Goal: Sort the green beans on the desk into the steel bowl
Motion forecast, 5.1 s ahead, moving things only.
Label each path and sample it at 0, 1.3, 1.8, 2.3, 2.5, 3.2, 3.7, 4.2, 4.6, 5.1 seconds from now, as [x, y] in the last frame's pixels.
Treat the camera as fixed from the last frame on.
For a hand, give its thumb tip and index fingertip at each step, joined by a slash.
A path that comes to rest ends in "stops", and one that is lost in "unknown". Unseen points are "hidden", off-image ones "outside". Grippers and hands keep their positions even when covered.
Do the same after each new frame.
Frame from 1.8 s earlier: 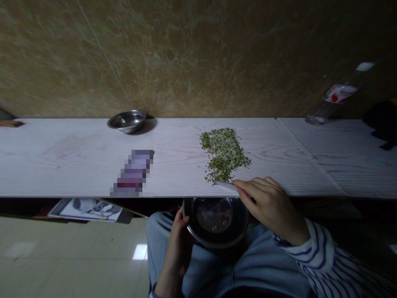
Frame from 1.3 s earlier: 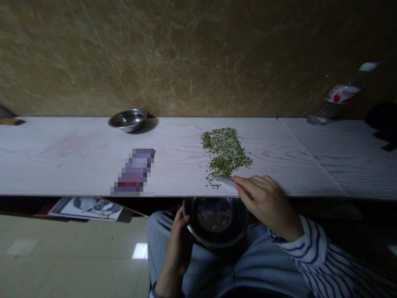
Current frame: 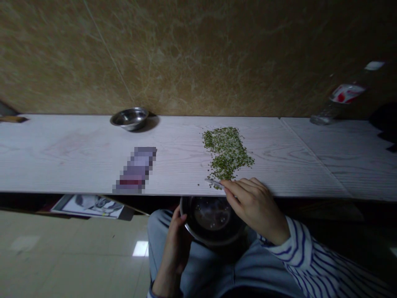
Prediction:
small knife: [220, 184] [229, 184] [229, 178] [226, 179] [225, 179] [222, 183] [222, 181] [221, 180] [224, 177] [216, 179]
right hand: [227, 190]/[219, 185] [237, 188]/[230, 182] [236, 181]/[229, 175] [233, 183]/[225, 176] [233, 182]/[225, 175] [231, 186]/[223, 180] [231, 185]/[223, 179] [230, 183]/[222, 177] [231, 181]/[224, 174] [224, 182]/[217, 176]

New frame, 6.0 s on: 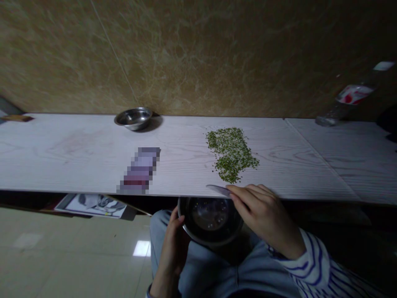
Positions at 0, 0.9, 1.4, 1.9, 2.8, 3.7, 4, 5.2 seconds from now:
large steel bowl: [210, 217] [218, 218] [223, 219] [225, 221] [230, 221] stops
small knife: [223, 190] [243, 170] [238, 181] [245, 181] [252, 185] [250, 185] [253, 183] [247, 190]
left hand: [184, 214]/[185, 201] [193, 212]/[191, 198] [197, 213]/[196, 199] [199, 213]/[199, 199] [203, 214]/[202, 199] stops
right hand: [233, 196]/[225, 189] [251, 174]/[244, 168] [249, 183]/[240, 177] [255, 185]/[247, 179] [261, 191]/[252, 183] [262, 191]/[254, 183] [263, 189]/[255, 181] [259, 195]/[249, 189]

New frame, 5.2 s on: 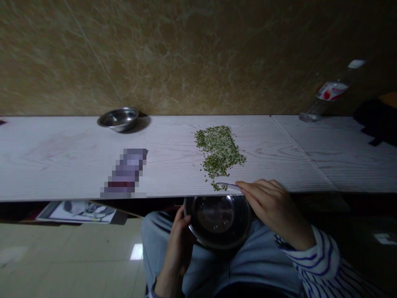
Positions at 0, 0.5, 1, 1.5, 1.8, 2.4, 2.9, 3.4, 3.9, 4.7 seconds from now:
large steel bowl: [218, 218] [218, 219] [218, 218] [217, 219] [216, 218] [212, 218] [209, 217] [208, 216] [207, 217] [203, 216]
small knife: [233, 186] [231, 187] [229, 189] [231, 185] [229, 185] [227, 181] [223, 178] [220, 174] [216, 174] [210, 180]
left hand: [190, 213]/[192, 200] [191, 213]/[192, 200] [190, 213]/[192, 200] [189, 213]/[191, 201] [189, 213]/[191, 200] [185, 213]/[187, 199] [183, 214]/[183, 199] [182, 213]/[182, 199] [181, 213]/[181, 199] [176, 214]/[178, 200]
right hand: [244, 191]/[235, 186] [243, 194]/[234, 188] [241, 198]/[232, 190] [241, 192]/[233, 185] [240, 191]/[232, 184] [236, 186]/[229, 179] [232, 183]/[225, 175] [228, 181]/[222, 174] [225, 179]/[218, 174] [219, 184]/[211, 178]

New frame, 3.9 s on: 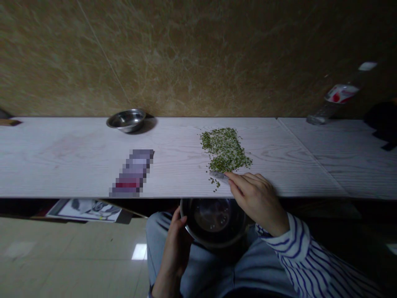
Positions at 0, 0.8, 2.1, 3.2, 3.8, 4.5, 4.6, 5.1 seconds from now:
large steel bowl: [213, 219] [209, 218] [213, 219] [238, 222] [248, 218] [251, 222] stops
small knife: [223, 176] [217, 182] [221, 186] [266, 156] [255, 155] [250, 163] [249, 165] [250, 172]
left hand: [187, 214]/[187, 200] [183, 215]/[184, 201] [187, 215]/[188, 202] [212, 216]/[209, 202] [222, 212]/[217, 200] [225, 219]/[220, 206] stops
right hand: [232, 182]/[225, 176] [226, 186]/[218, 180] [231, 191]/[222, 185] [276, 159]/[269, 152] [260, 158]/[252, 152] [257, 167]/[248, 160] [257, 168]/[248, 162] [259, 175]/[249, 169]

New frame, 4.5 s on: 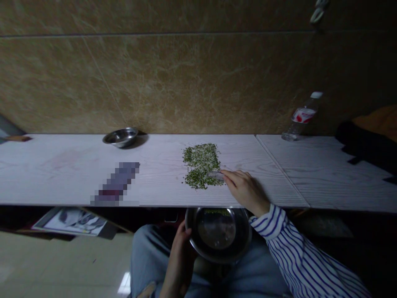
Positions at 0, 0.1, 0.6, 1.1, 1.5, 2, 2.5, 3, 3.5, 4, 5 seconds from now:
small knife: [220, 175] [219, 176] [218, 183] [217, 185] [218, 188] [231, 189] [234, 191] [232, 194] [229, 194] [227, 197] [224, 195]
right hand: [225, 178]/[219, 172] [225, 179]/[218, 173] [225, 185]/[217, 180] [225, 188]/[217, 182] [226, 190]/[218, 185] [238, 193]/[232, 187] [242, 194]/[235, 188] [240, 197]/[233, 191] [237, 197]/[230, 191] [237, 200]/[229, 194] [231, 198]/[224, 192]

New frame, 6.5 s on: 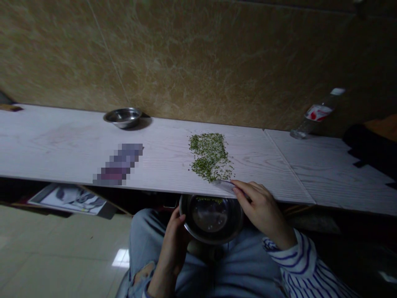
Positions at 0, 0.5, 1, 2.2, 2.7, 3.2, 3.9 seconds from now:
small knife: [230, 187] [222, 177] [226, 168] [221, 175] [219, 179] [218, 182] [223, 183]
right hand: [235, 191]/[228, 183] [228, 178]/[222, 173] [233, 171]/[227, 164] [227, 176]/[221, 171] [227, 181]/[220, 176] [226, 184]/[218, 178] [231, 186]/[225, 180]

